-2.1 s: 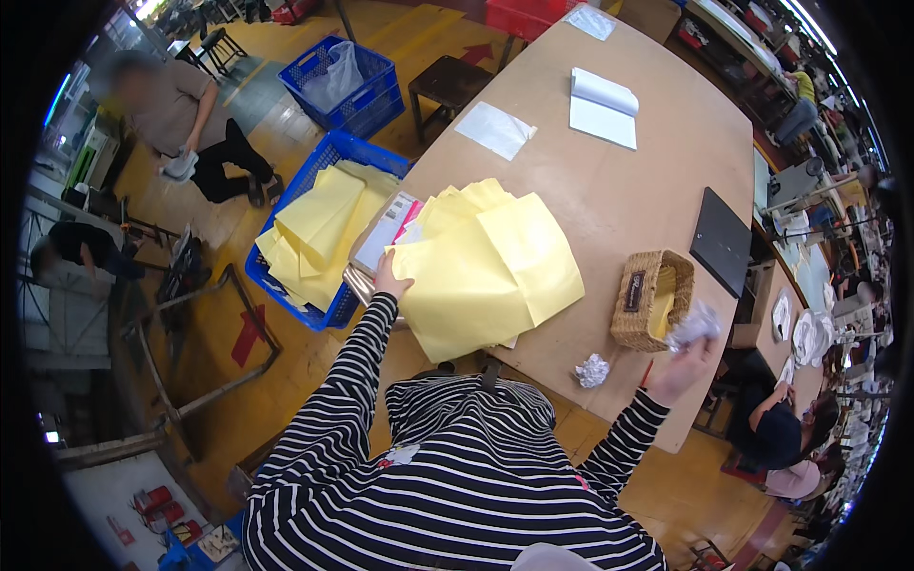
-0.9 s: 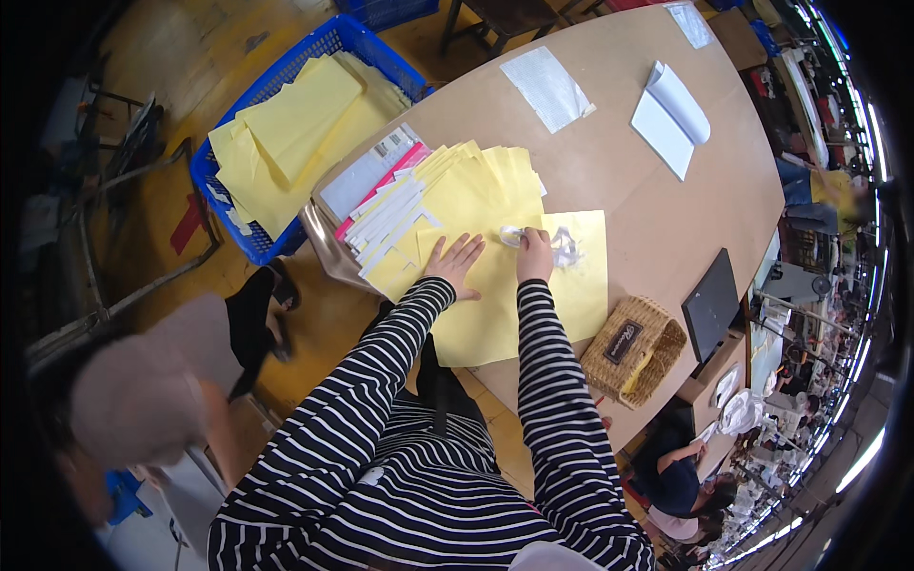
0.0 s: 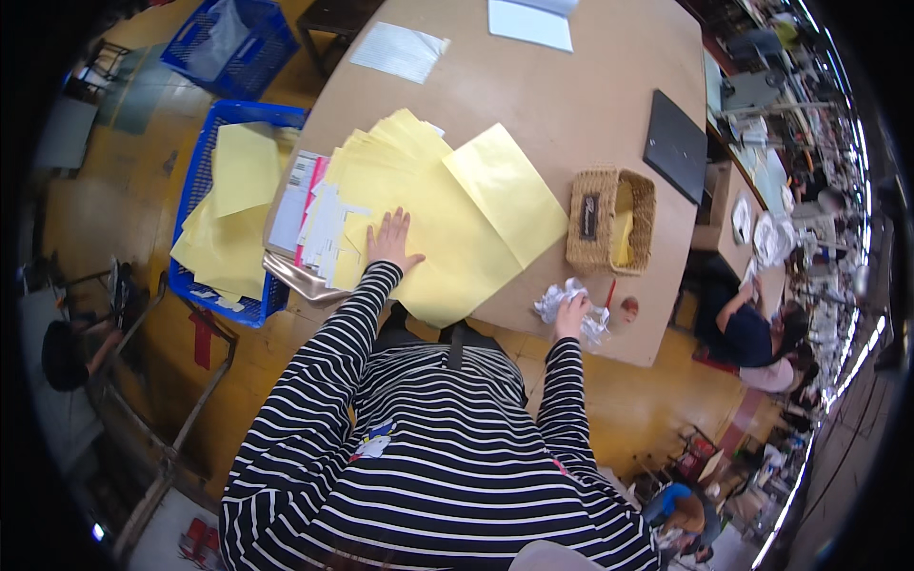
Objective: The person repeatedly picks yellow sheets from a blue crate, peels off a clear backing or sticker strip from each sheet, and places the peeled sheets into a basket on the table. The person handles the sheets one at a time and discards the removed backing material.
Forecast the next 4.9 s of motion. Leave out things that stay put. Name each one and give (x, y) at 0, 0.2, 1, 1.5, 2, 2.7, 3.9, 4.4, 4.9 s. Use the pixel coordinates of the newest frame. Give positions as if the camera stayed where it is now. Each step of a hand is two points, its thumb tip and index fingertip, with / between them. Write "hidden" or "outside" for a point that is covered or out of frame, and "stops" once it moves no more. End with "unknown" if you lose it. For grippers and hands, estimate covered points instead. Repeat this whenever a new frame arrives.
yellow backing sheet: (468, 228) (468, 228) (416, 236) (376, 242) (248, 246) (241, 243) (229, 239) stops
crumpled white sticker ball: (564, 296) (567, 292) (575, 281) (553, 286) (544, 299) (510, 279) (356, 271) (250, 308) (385, 290)
left hand: (422, 259)/(407, 214) (413, 264)/(402, 227) (357, 267)/(319, 266) (314, 263)/(303, 261) (242, 301)/(237, 300) (254, 269)/(228, 277) (337, 270)/(331, 250) (240, 312)/(240, 296) (403, 271)/(386, 233)
right hand: (562, 298)/(581, 290) (548, 290)/(566, 281) (553, 273)/(562, 268) (554, 286)/(559, 281) (552, 295)/(555, 289) (497, 280)/(501, 263) (379, 256)/(369, 246) (443, 228)/(440, 203) (387, 249)/(376, 221)

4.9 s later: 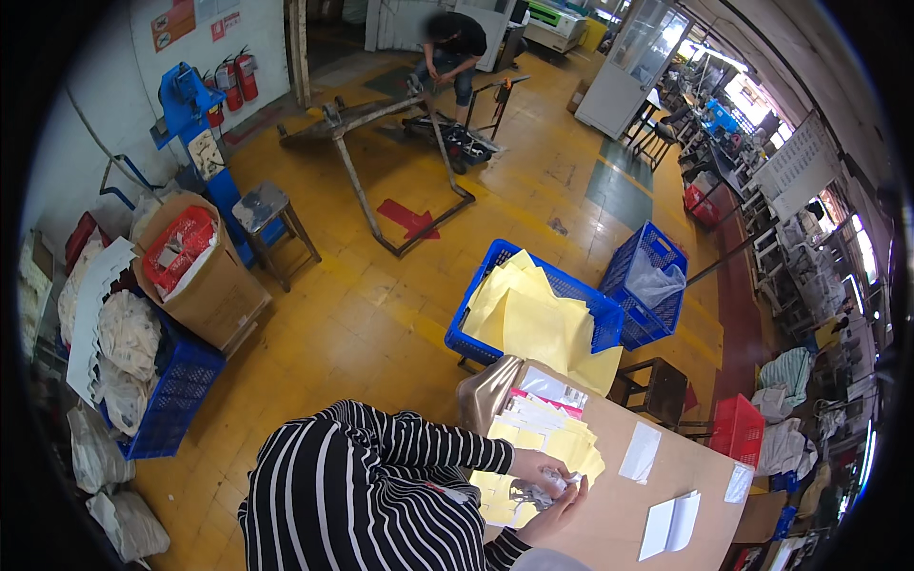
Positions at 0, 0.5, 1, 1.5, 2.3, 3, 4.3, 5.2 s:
crumpled white sticker ball: (546, 487) (547, 485) (553, 492) (562, 466) (560, 486) (548, 498) (517, 499) (511, 500)
left hand: (555, 497)/(565, 480) (535, 507)/(559, 487) (537, 509)/(567, 487) (566, 444)/(586, 428) (569, 456)/(586, 451) (543, 465)/(564, 452) (534, 494)/(553, 488) (535, 491)/(554, 481)
right hand: (576, 489)/(583, 478) (555, 498)/(577, 482) (552, 513)/(584, 494) (569, 521)/(603, 511) (575, 519)/(582, 516) (570, 524)/(581, 522) (536, 504)/(546, 498) (529, 505)/(536, 503)

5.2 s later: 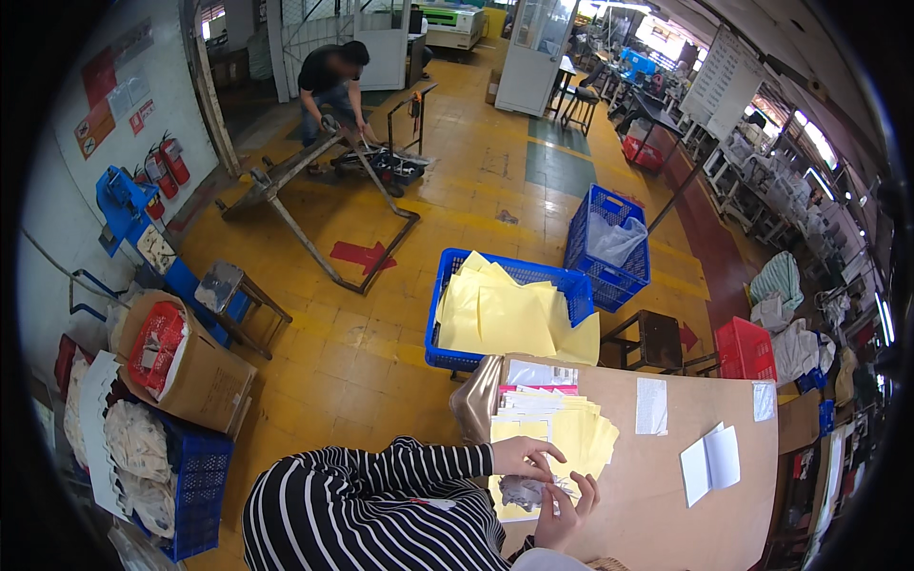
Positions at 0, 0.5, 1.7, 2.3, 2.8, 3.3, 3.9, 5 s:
crumpled white sticker ball: (526, 492) (532, 489) outside outside (521, 569) outside outside outside
yellow sticker sheet: (517, 433) (517, 433) (517, 433) (517, 433) (517, 433) (517, 433) (508, 443) (597, 515)
left hand: (546, 478)/(563, 462) (550, 476)/(569, 452) (538, 441)/(547, 438) (541, 476)/(551, 475) (517, 444)/(526, 438) (512, 416)/(542, 406) (508, 404)/(533, 395) (579, 477)/(582, 479)
right hand: (545, 492)/(550, 489) (553, 492)/(559, 490) outside (507, 569)/outside outside outside outside (580, 500)/(588, 495)

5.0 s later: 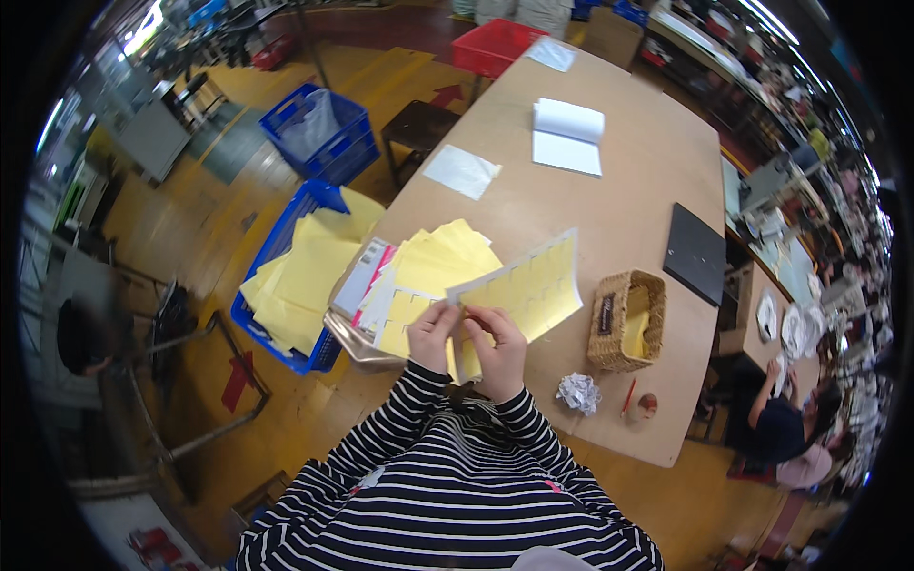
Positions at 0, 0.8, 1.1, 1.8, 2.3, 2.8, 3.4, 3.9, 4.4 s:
yellow sticker sheet: (517, 300) (529, 323) (532, 327) (539, 334) (519, 321) (521, 322) (519, 322) (530, 332) (524, 329)
left hand: (452, 309)/(458, 304) (453, 331)/(461, 318) (453, 336)/(462, 320) (450, 339)/(457, 325) (445, 339)/(451, 324) (443, 340)/(452, 326) (441, 339)/(450, 325) (444, 342)/(452, 330) (437, 340)/(446, 331)
right hand: (472, 324)/(471, 312) (466, 331)/(467, 326) (461, 334)/(461, 327) (460, 334)/(461, 329) (457, 335)/(459, 328) (453, 341)/(457, 337) (455, 335)/(457, 327) (454, 341)/(456, 339) (445, 347)/(451, 343)

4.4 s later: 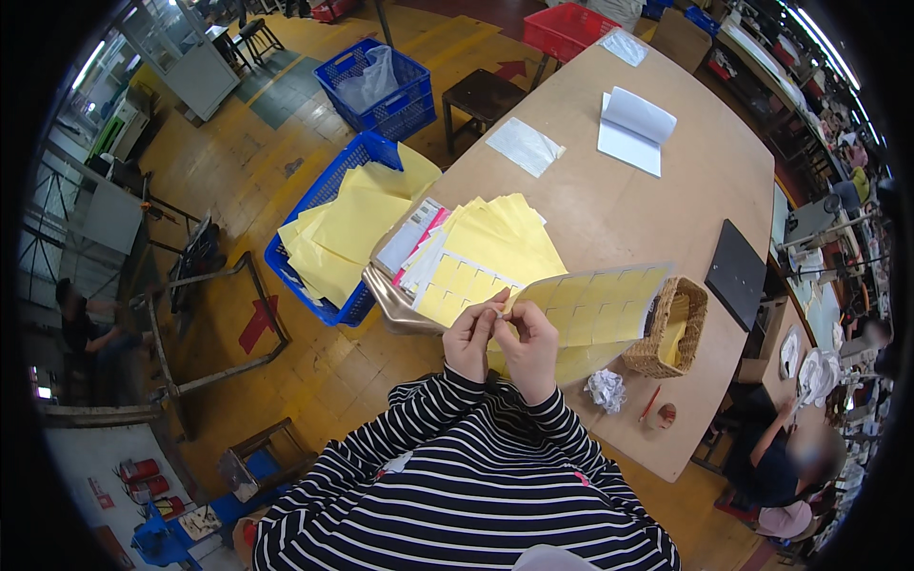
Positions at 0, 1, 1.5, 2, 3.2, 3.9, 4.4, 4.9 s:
yellow sticker sheet: (583, 317) (575, 321) (564, 306) (517, 303) (553, 313) (553, 309) (560, 315) (558, 308)
left hand: (489, 312)/(499, 305) (469, 306)/(482, 301) (471, 304)/(478, 298) (414, 275)/(418, 275) (465, 292)/(465, 293) (467, 298)/(475, 292) (470, 301)/(476, 297) (473, 303)/(477, 298)
right hand: (496, 321)/(502, 318) (506, 321)/(507, 320) (495, 310)/(501, 303) (514, 314)/(520, 311) (486, 319)/(488, 309) (490, 319)/(483, 305) (491, 319)/(492, 311) (492, 319)/(496, 312)

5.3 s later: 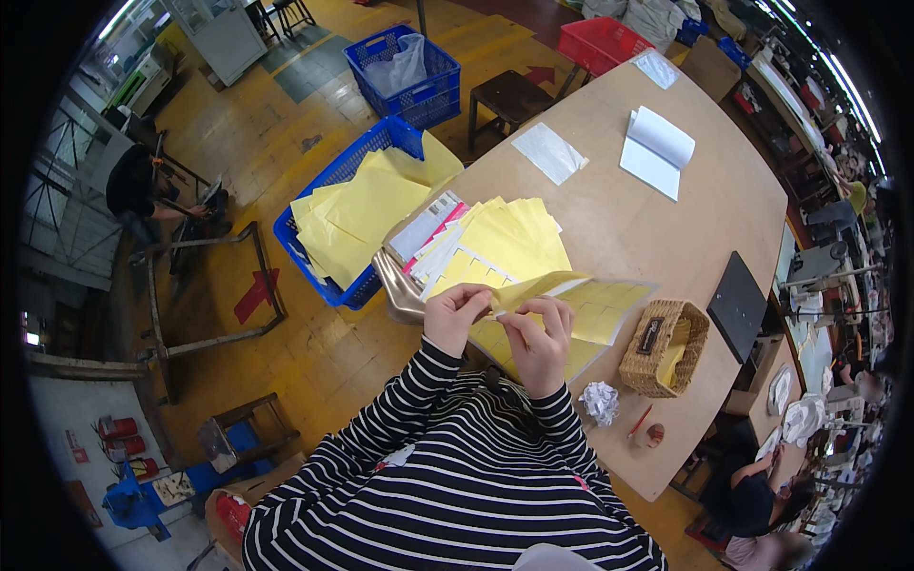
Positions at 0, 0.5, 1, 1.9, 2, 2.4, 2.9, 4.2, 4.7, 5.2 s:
yellow sticker sheet: (571, 314) (460, 286) (461, 289) (516, 317) (506, 311) (516, 327) (477, 235) (458, 261) (367, 275) (367, 241)
white sticker border strip: hidden (499, 302) (490, 352) (517, 312) (533, 302) (522, 350) (587, 286) (641, 317) (480, 314) (496, 326)
left hand: (482, 293)/(487, 289) (363, 245)/(370, 243) (337, 239)/(344, 234) (490, 292)/(494, 281) (478, 284)/(482, 273) (498, 297)/(500, 290) (401, 232)/(405, 236) (300, 237)/(307, 225) (255, 242)/(258, 221) (249, 256)/(258, 241)
right hand: (508, 325)/(509, 318) (524, 351)/(528, 346) (543, 358)/(547, 351) (549, 338)/(553, 328) (584, 321)/(587, 312) (527, 301)/(531, 296) (623, 309)/(616, 304) (704, 338)/(707, 330) (678, 313)/(702, 304) (506, 254)/(515, 218)

